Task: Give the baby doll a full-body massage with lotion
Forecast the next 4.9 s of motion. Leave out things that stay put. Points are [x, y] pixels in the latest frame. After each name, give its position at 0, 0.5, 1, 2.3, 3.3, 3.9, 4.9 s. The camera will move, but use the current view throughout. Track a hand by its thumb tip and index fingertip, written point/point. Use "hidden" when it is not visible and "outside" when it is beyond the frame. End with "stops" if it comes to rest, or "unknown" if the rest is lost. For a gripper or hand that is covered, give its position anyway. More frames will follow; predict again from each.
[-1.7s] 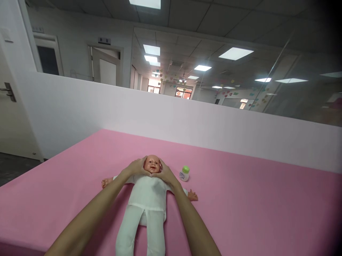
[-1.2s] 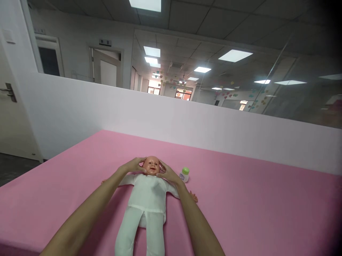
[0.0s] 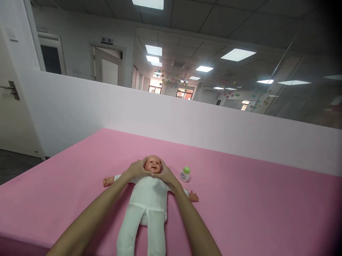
left hand: [153, 174]/[150, 159] [149, 170]/[151, 162] [146, 171]/[144, 164] [116, 187]/[117, 181] [129, 174]/[128, 173] [124, 171]/[121, 171] [112, 174]/[110, 176]
right hand: [152, 175]/[155, 158] [158, 173]/[158, 157] [159, 172]/[161, 164] [193, 192]/[194, 186] [180, 187]/[181, 182] [188, 183]/[190, 180] [194, 190]/[194, 190]

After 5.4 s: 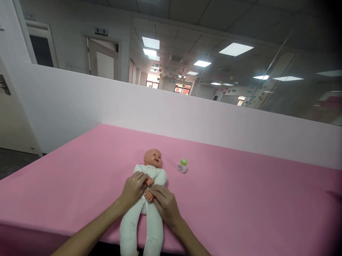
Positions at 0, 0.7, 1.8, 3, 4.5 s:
left hand: [145, 180]/[148, 181] [115, 166]/[113, 167] [120, 164]/[117, 166] [121, 164]/[119, 166] [122, 161]/[119, 162]
right hand: [155, 193]/[149, 190] [193, 179]/[192, 179] [190, 177]/[190, 176] [187, 178]/[189, 175] [190, 175]/[191, 173]

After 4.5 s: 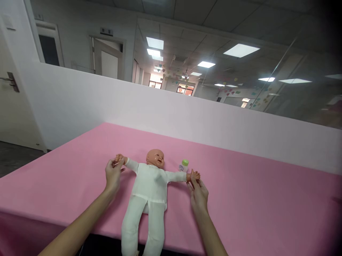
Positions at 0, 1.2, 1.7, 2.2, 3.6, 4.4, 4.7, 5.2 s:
left hand: [124, 159]/[122, 160] [118, 157]/[115, 160] [115, 166]/[110, 170] [145, 178]/[144, 171] [175, 159]/[181, 161] unknown
right hand: [192, 175]/[192, 173] [193, 175]/[194, 176] [190, 182]/[192, 184] [163, 184]/[165, 175] [187, 166]/[183, 160] unknown

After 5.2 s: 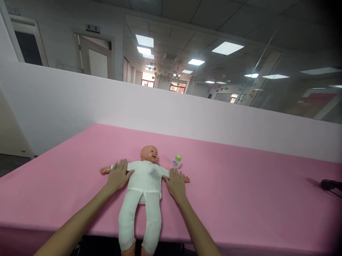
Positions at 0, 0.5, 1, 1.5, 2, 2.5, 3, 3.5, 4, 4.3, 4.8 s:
left hand: [133, 171]/[128, 162] [148, 168]/[139, 156] [133, 171]/[129, 162] [147, 170]/[142, 161] [128, 172]/[124, 162] [114, 172]/[112, 171] [110, 160]/[106, 157] [135, 145]/[133, 147] [134, 147]/[133, 148] [124, 168]/[125, 167] [124, 167]/[126, 164]
right hand: [164, 175]/[169, 170] [153, 168]/[160, 160] [162, 175]/[167, 169] [153, 171]/[157, 163] [168, 176]/[173, 170] [180, 175]/[185, 178] [181, 169]/[183, 167] [162, 148]/[161, 150] [160, 151]/[160, 154] [165, 171]/[162, 171] [167, 172]/[164, 171]

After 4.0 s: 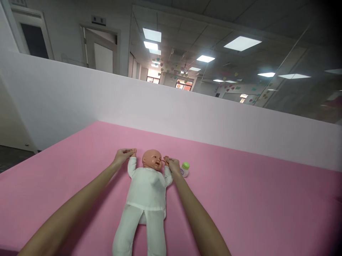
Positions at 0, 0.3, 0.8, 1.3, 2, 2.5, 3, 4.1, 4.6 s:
left hand: [136, 151]/[135, 152] [123, 178]/[125, 175] [123, 176]/[126, 173] unknown
right hand: [165, 157]/[165, 160] [171, 184]/[168, 183] [173, 186]/[170, 183] [163, 159]/[163, 165] [175, 193]/[170, 190] [177, 184]/[173, 180] [163, 160]/[164, 166] [175, 199]/[170, 195] [165, 160]/[165, 166]

